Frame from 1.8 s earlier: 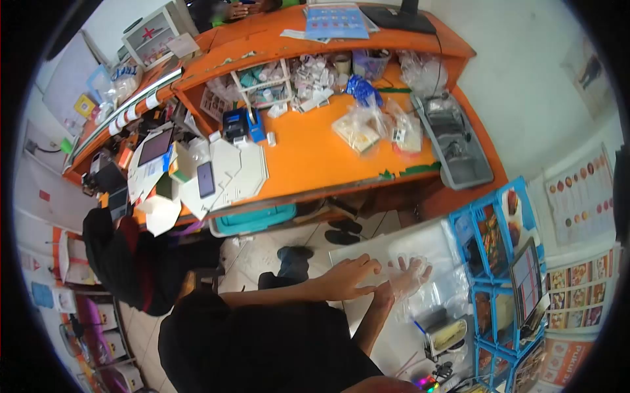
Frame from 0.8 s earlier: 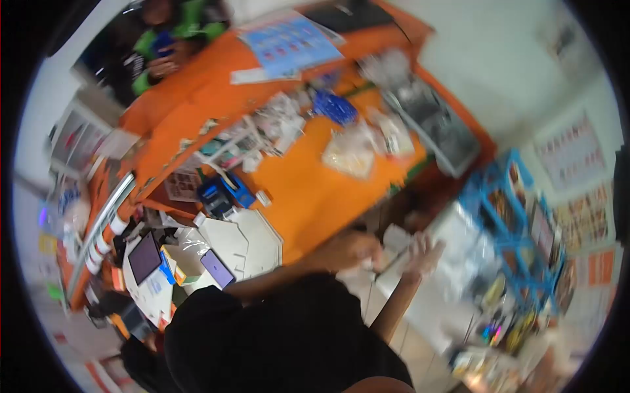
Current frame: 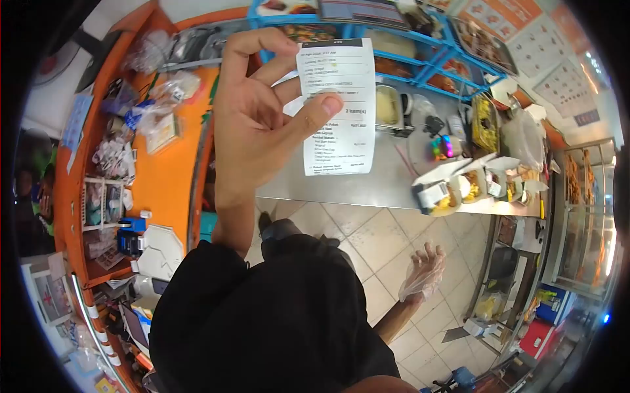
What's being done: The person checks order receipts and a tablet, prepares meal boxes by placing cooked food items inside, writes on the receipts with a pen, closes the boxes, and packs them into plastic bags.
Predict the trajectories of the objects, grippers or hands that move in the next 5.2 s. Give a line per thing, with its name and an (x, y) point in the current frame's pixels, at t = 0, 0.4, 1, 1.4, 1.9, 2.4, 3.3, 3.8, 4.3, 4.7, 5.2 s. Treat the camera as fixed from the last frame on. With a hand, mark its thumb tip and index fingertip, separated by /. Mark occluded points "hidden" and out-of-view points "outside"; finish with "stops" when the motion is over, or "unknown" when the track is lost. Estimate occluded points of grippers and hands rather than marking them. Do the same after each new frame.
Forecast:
long white order receipt: (338, 106) (385, 96) (378, 89) (400, 107) (418, 219) (488, 184) (521, 162) (512, 155) (484, 116) (494, 94) (523, 140)
small clear food packet: hidden hidden hidden hidden (506, 205) (513, 212) (514, 188) hidden hidden hidden (521, 186)
clear packet of brown sauce: hidden hidden hidden hidden hidden hidden hidden hidden hidden (520, 51) (553, 203)
left hand: (334, 101)/(290, 44) (435, 90)/(427, 62) (420, 70)/(394, 42) (446, 89)/(430, 61) (449, 204)/(445, 202) (530, 182)/(520, 170) (549, 159)/(542, 150) (544, 148)/(537, 137) (526, 102)/(513, 89) (532, 85)/(523, 73) (558, 148)/(547, 134)
right hand: (443, 258)/(439, 246) (488, 149)/(485, 150) (361, 43)/(358, 37) (416, 53)/(416, 52) (506, 202)/(507, 197) (516, 211)/(513, 211) (517, 193)/(516, 192) (545, 168)/(547, 164) (494, 53)/(495, 54) (522, 44)/(516, 42) (559, 200)/(556, 199)

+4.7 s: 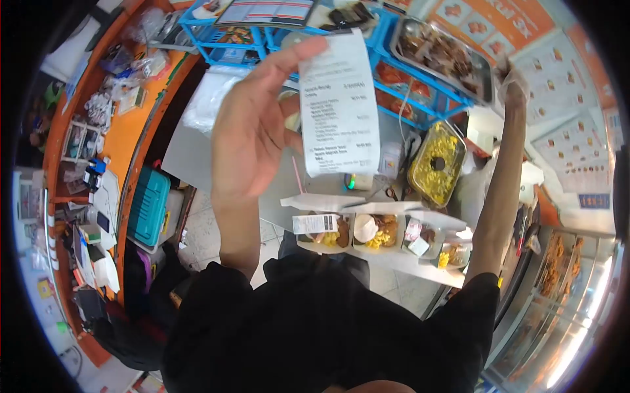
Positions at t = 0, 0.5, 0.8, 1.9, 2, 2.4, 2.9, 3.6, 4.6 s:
long white order receipt: (339, 104) (438, 197) (448, 236) (519, 248) (481, 256) (461, 246) (452, 252) stops
white order receipt with black header: (315, 224) (315, 224) (315, 224) (315, 224) (315, 224) (315, 224) (315, 222) (228, 185) (252, 189)
blue pen: (264, 138) (264, 138) (264, 138) (264, 138) (264, 138) (264, 138) (264, 138) (250, 136) (256, 191)
clear packet of brown sauce: (504, 71) (495, 293) (500, 307) (479, 274) stops
left hand: (257, 67)/(315, 48) (497, 232)/(489, 200) (488, 264)/(493, 239) (521, 282)/(530, 275) (491, 281)/(495, 276) (475, 270)/(482, 262) (299, 223)/(292, 209) (233, 186)/(228, 186) (250, 194)/(250, 173)
right hand: (505, 59)/(498, 56) (507, 293)/(504, 291) (510, 303)/(509, 303) (536, 235)/(536, 237) (537, 236)/(537, 238) (521, 278)/(516, 276) (263, 159)/(261, 153) (253, 147)/(258, 148) (259, 189)/(260, 188)

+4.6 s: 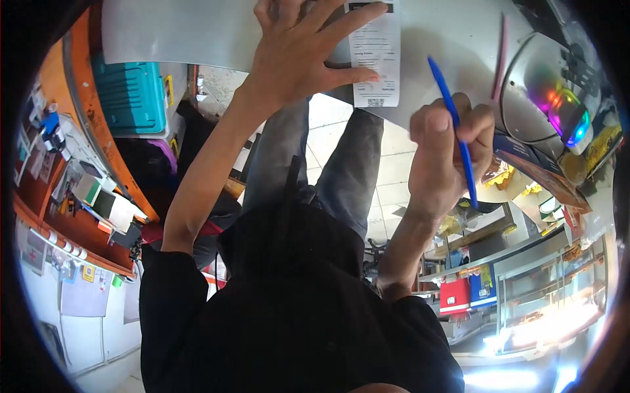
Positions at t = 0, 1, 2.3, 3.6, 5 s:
white order receipt with black header: (375, 51) (382, 50) (378, 2) outside outside
blue pen: (454, 128) (402, 121) outside stops
orange Mang Katsu meal box: (522, 169) (522, 169) (522, 169) (445, 133) (473, 166)
left hand: (378, 75)/(378, 9) (374, 78)/(376, 3) (345, 45)/outside (387, 90)/(396, 75) (455, 185)/(528, 153)
right hand: (456, 114)/(448, 95) (372, 64)/(388, 75) (430, 129)/(456, 136) (474, 178)/(469, 170) (514, 146)/(523, 148)

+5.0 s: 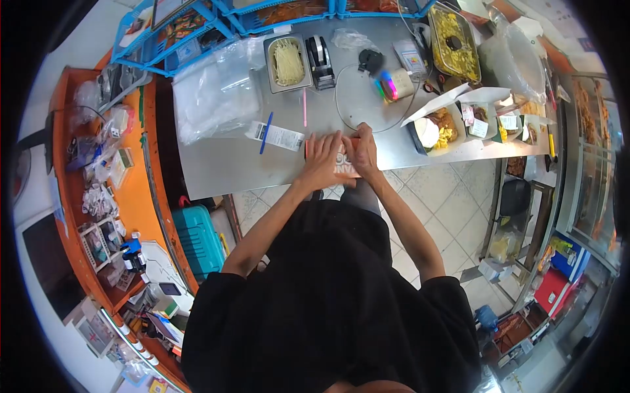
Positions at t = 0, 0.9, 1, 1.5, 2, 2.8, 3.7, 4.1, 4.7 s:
orange Mang Katsu meal box: (335, 157) (333, 161) (325, 165) (306, 193) (223, 155) (218, 159) stops
orange Mang Katsu meal box: (436, 131) (436, 131) (436, 131) (436, 131) (433, 132) (368, 158) stops
left hand: (348, 172)/(339, 132) (328, 177)/(329, 135) (317, 183)/(321, 138) (285, 214)/(305, 179) (236, 169)/(209, 144) (337, 144)/(331, 145) (360, 144)/(363, 134) (366, 142)/(362, 138) (363, 181)/(369, 137)
right hand: (346, 136)/(353, 132) (336, 90)/(337, 91) (331, 98)/(334, 100) (307, 168)/(326, 170) (411, 155)/(417, 152) (399, 170)/(395, 171) (386, 151)/(394, 143) (380, 147)/(386, 145) (378, 113)/(380, 109)

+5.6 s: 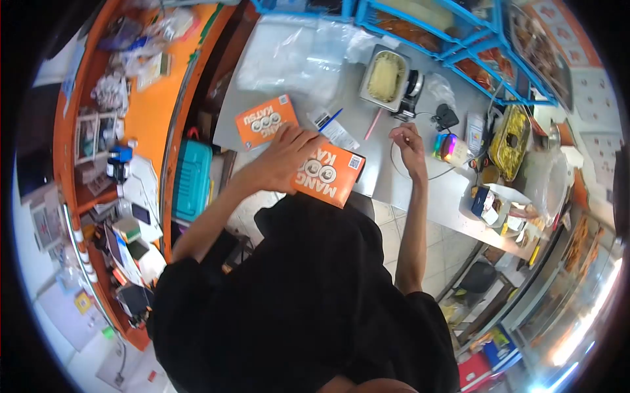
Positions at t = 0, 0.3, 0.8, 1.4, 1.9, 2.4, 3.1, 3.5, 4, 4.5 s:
orange Mang Katsu meal box: (326, 172) (312, 190) (291, 178) (279, 182) (277, 190) (277, 199) (269, 123) (259, 117) stops
left hand: (300, 185)/(324, 141) (274, 197)/(320, 160) (265, 189)/(296, 151) (257, 177)/(301, 155) (252, 197)/(262, 173) (247, 209)/(263, 187) (268, 145)/(263, 110) (280, 131)/(274, 101) (469, 230)/(467, 228) (471, 253)/(474, 248)
right hand: (390, 138)/(393, 136) (332, 164)/(352, 150) (358, 129)/(356, 135) (308, 169)/(318, 163) (306, 165)/(305, 155) (307, 159)/(301, 148) (365, 156)/(368, 162) (432, 234)/(426, 236) (492, 239)/(489, 239) (498, 221)/(506, 226)

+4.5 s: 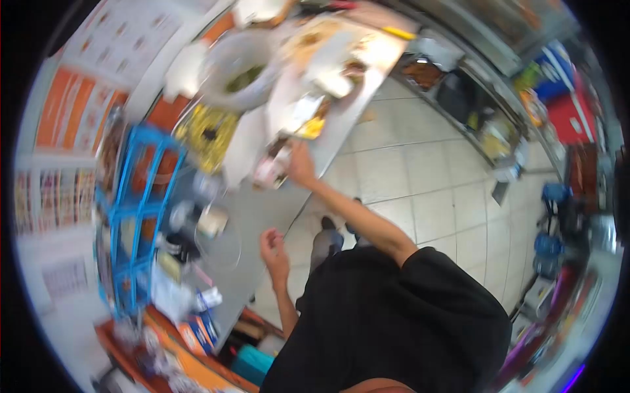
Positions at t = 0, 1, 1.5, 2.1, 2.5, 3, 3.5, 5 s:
white order receipt with black header: (282, 159) (282, 162) (281, 163) (284, 158) (284, 162) (306, 146) (225, 252) (191, 347)
paper-wrapped rice portion: hidden hidden (481, 93) (294, 123) (291, 123) (291, 123) (291, 123) hidden
left hand: (278, 238)/(274, 230) (395, 135)/(395, 141) (360, 202)/(361, 205) (272, 157)/(261, 161) (275, 170)/(264, 164) (217, 268)/(213, 267) (204, 279)/(213, 272) (186, 370)/(167, 364)
right hand: (278, 160)/(288, 143) (551, 35)/(556, 35) (482, 81)/(473, 79) (293, 125)/(292, 108) (287, 131)/(289, 127) (288, 160)/(299, 147) (210, 271)/(201, 266) (197, 276)/(198, 264)

